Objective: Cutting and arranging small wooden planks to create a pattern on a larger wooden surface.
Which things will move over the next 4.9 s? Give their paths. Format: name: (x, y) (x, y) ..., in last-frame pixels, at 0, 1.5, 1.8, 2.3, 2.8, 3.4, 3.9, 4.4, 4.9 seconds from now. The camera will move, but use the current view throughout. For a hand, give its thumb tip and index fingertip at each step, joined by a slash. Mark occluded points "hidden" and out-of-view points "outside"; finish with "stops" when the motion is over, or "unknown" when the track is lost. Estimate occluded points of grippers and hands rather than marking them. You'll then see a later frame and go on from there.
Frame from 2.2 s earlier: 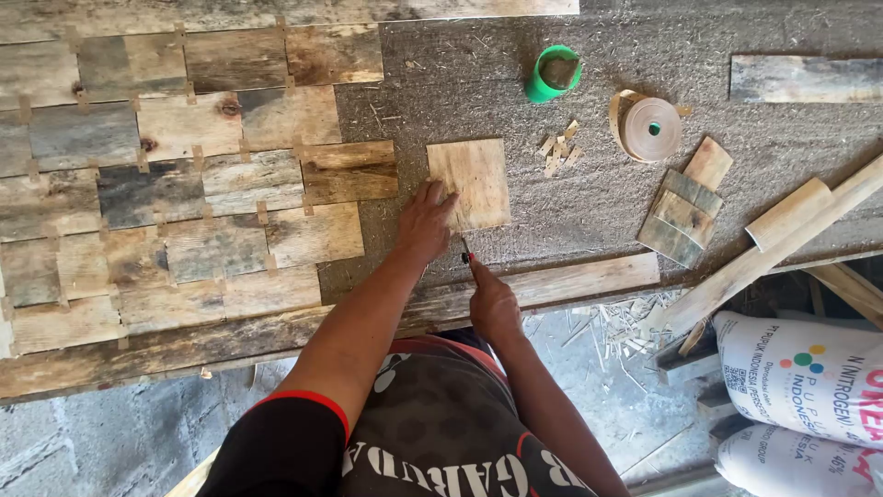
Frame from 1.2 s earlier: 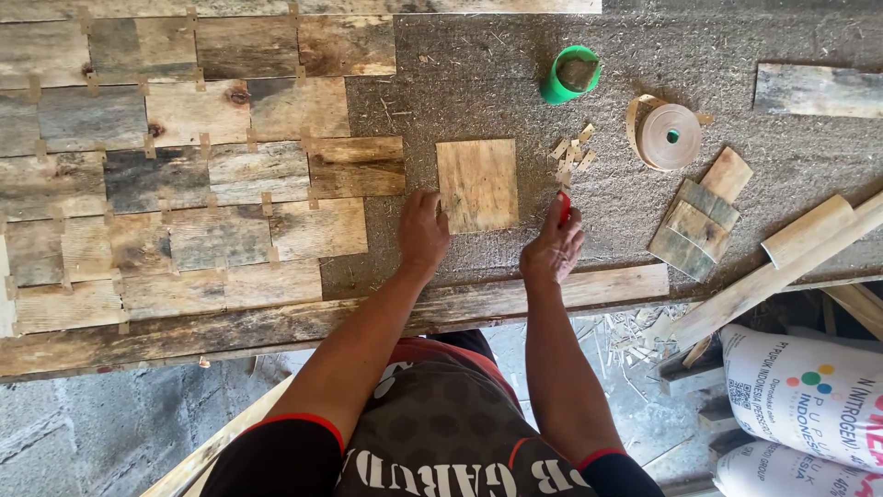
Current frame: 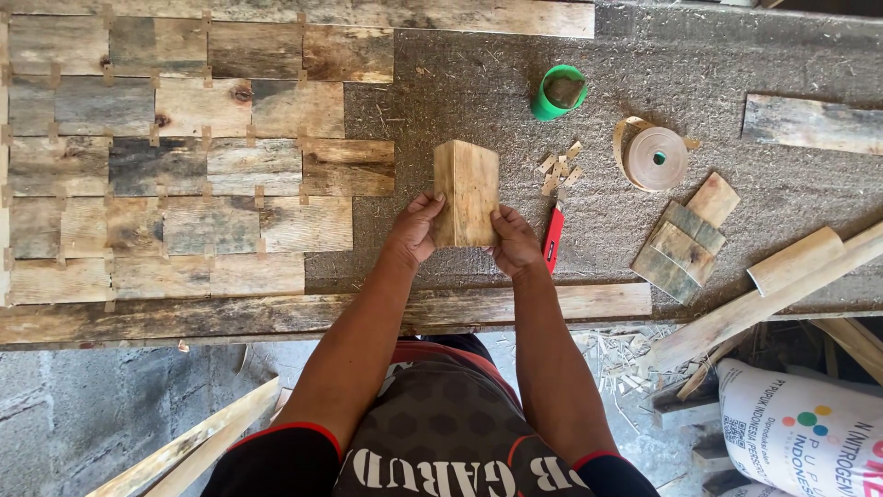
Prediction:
red utility knife: (553, 235) (553, 235) (553, 235) (558, 224) (480, 190) (455, 172) (454, 173) (452, 171) (455, 206)
light tan veneer piece: (468, 195) (468, 200) (465, 195) (463, 186) (462, 179) stops
left hand: (444, 195)/(449, 194) (438, 207)/(431, 198) (436, 217)/(421, 189) (439, 206)/(427, 186) (440, 232)/(432, 183) (441, 232)/(432, 181) (441, 234)/(430, 182) (440, 230)/(430, 179) (437, 226)/(430, 177)
right hand: (493, 211)/(486, 206) (485, 218)/(486, 207) (489, 208)/(504, 193) (538, 234)/(572, 229) (483, 203)/(486, 184) (459, 190)/(464, 157) (458, 191)/(460, 157) (454, 202)/(456, 155) (459, 228)/(457, 191)

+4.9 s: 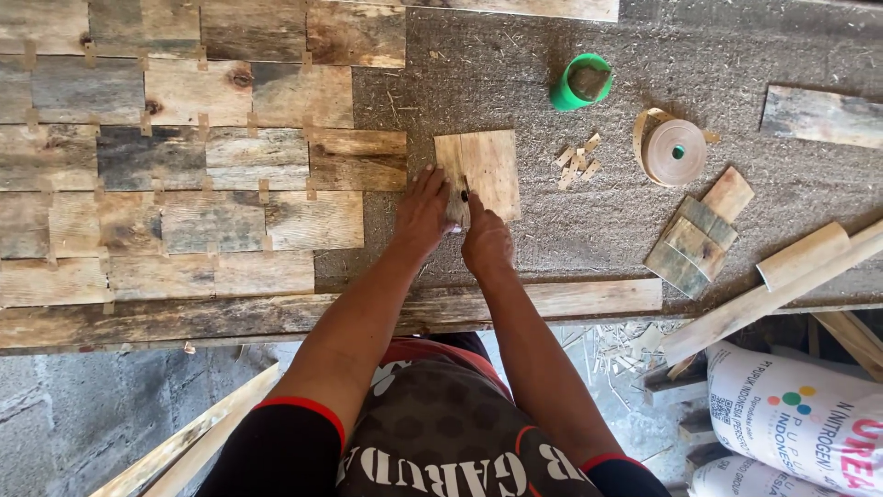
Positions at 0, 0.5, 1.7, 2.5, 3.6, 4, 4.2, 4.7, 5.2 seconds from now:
red utility knife: (468, 204) (471, 242) (508, 260) stops
light tan veneer piece: (483, 175) (484, 175) (485, 178) (496, 183) (444, 172) (426, 136) (407, 117) (393, 113) (389, 114)
narrow pale veneer strip: hidden hidden (443, 187) (692, 246) (676, 259) stops
left hand: (454, 228)/(446, 177) (451, 224)/(445, 174) (428, 161)/(440, 133) (472, 188)/(484, 138) (400, 176)/(395, 169) (348, 163)/(349, 147) (328, 165)/(333, 133) (329, 164)/(342, 132) (322, 161)/(341, 131)
right hand: (478, 231)/(476, 193) (475, 279)/(477, 238) (461, 234)/(473, 201) (661, 255)/(664, 255) (497, 195)/(504, 174) (471, 148)/(471, 143) (452, 120)/(452, 117) (435, 119)/(435, 117) (428, 128)/(439, 120)

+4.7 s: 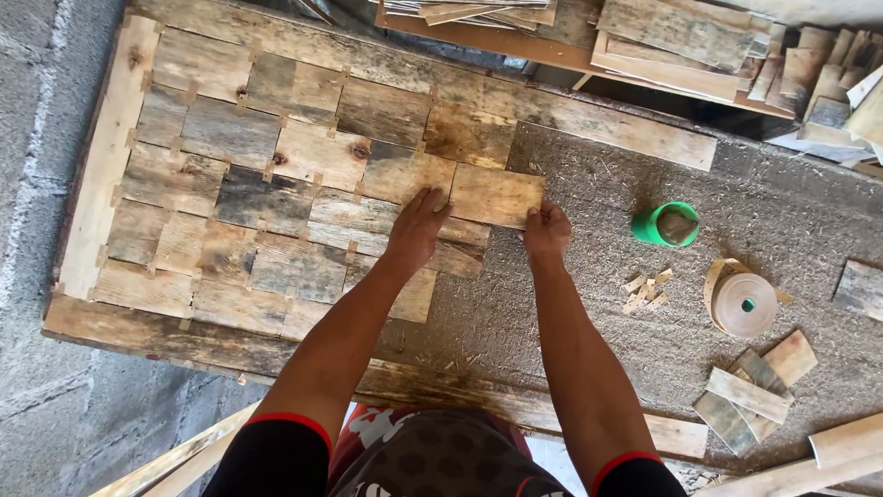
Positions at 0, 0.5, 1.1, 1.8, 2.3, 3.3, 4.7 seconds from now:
light tan veneer piece: (497, 196) (494, 197) (492, 198) (493, 198) (493, 199) (492, 194) (491, 176)
left hand: (428, 230)/(448, 204) (423, 226)/(448, 203) (426, 234)/(447, 204) (425, 227)/(448, 204) (428, 227)/(445, 208) (451, 216)/(464, 198) (447, 398)/(429, 363)
right hand: (533, 208)/(532, 205) (526, 216)/(537, 210) (525, 216)/(538, 208) (526, 214)/(539, 208) (523, 218)/(536, 209) (591, 320)/(602, 306) (568, 353)/(586, 334)

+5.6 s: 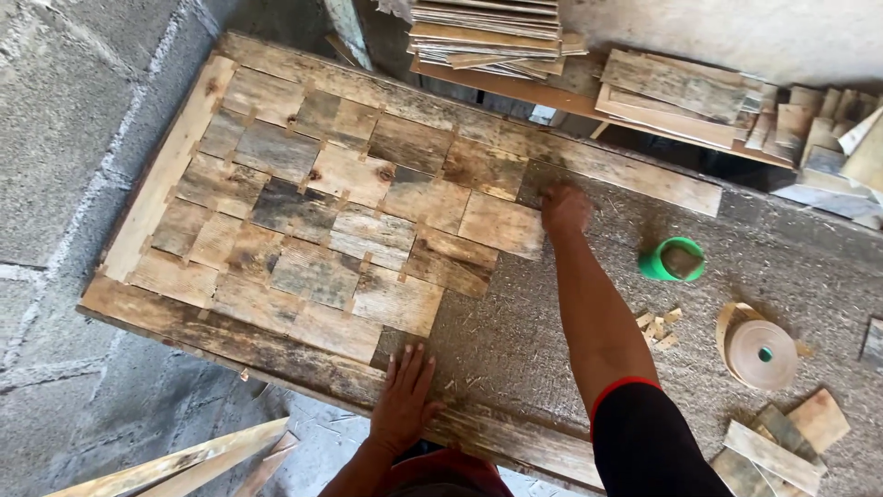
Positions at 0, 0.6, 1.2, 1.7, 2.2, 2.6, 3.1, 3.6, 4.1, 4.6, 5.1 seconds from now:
narrow pale veneer strip: (773, 457) (773, 457) (773, 457) (773, 457) (773, 457) (773, 457) (785, 438) outside outside stops
grey-green veneer square: (752, 469) (752, 469) (752, 469) (752, 469) (752, 469) (752, 469) (752, 469) (752, 469) (830, 451) (581, 336) (524, 319)
narrow grey-brown veneer strip: (786, 431) (786, 431) (786, 431) (786, 431) (786, 431) (786, 431) (792, 414) outside outside (882, 489) (882, 489)
left hand: (442, 401)/(431, 356) (443, 396)/(430, 351) (446, 390)/(433, 346) (457, 390)/(446, 346) (464, 403)/(463, 358) (492, 416)/(477, 370) (544, 404)/(526, 362) (549, 404)/(535, 361) (551, 416)/(546, 376) (528, 342)/(527, 324) (482, 326)/(480, 313)
right hand: (540, 197)/(543, 190) (556, 212)/(567, 193) (547, 192)/(557, 177) (618, 331)/(611, 324) (700, 454)/(701, 445) (775, 452)/(773, 446) (752, 443)/(775, 414) (789, 449)/(835, 420) (871, 453)/(873, 448) (612, 355)/(612, 353) (614, 401)/(626, 386)

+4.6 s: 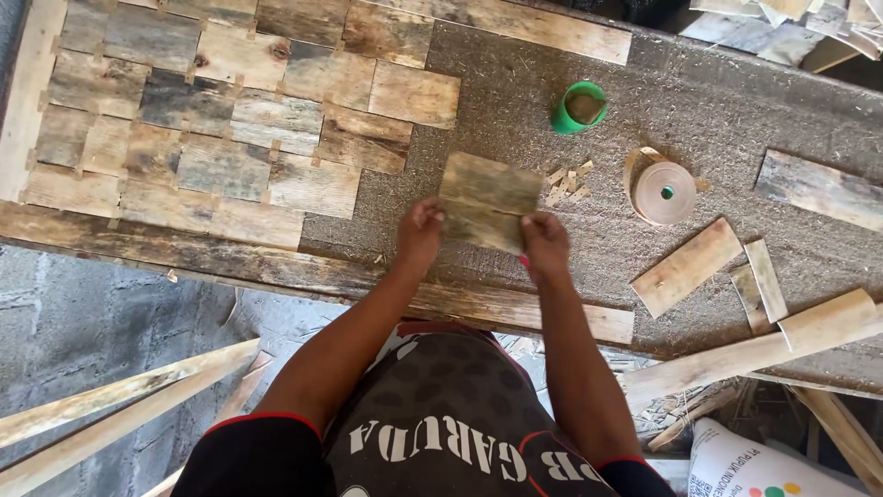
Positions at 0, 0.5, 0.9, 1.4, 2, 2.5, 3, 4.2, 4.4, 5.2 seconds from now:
red utility knife: (524, 260) (528, 249) (587, 243) (608, 267) stops
light tan veneer piece: (414, 95) (414, 95) (414, 95) (410, 102) (417, 101) (552, 131) (592, 186) (472, 182) stops
grey-green veneer square: (490, 203) (443, 197) (450, 200) (450, 203) (450, 203) (457, 200) (459, 184) (509, 173) stops
left hand: (441, 216)/(440, 200) (403, 211)/(401, 198) (413, 211)/(409, 209) (400, 231)/(402, 213) (403, 217)/(403, 196) (429, 189)/(440, 158) (426, 187)/(426, 178) (445, 200)/(443, 196) stops
right hand: (525, 218)/(526, 217) (529, 260)/(540, 246) (577, 248)/(599, 236) (442, 116)/(445, 79) (447, 103)/(449, 79) (573, 164)/(579, 160) (585, 225)/(589, 223) (489, 205)/(497, 206) stops

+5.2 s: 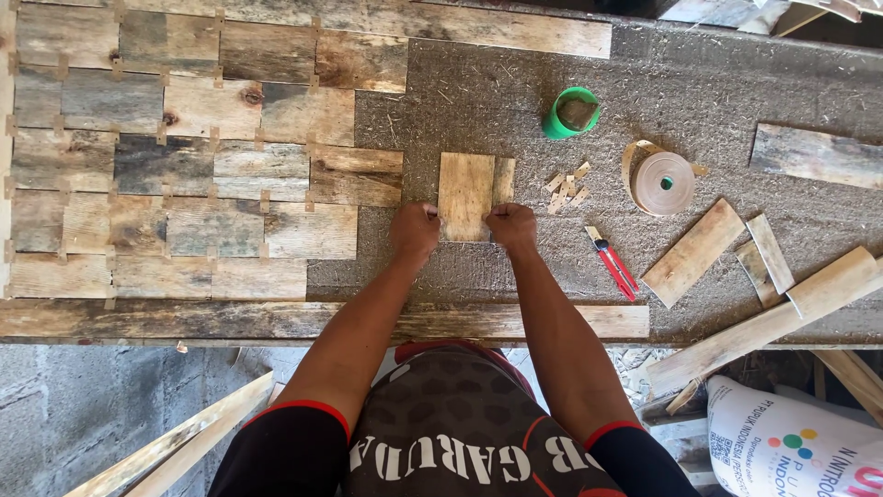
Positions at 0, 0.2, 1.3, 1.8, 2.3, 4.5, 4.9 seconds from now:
left hand: (438, 219)/(438, 215) (437, 218)/(437, 214) (437, 217)/(437, 215) (437, 218)/(437, 213) (435, 217)/(437, 215) (470, 203)/(459, 195) (454, 218)/(468, 200)

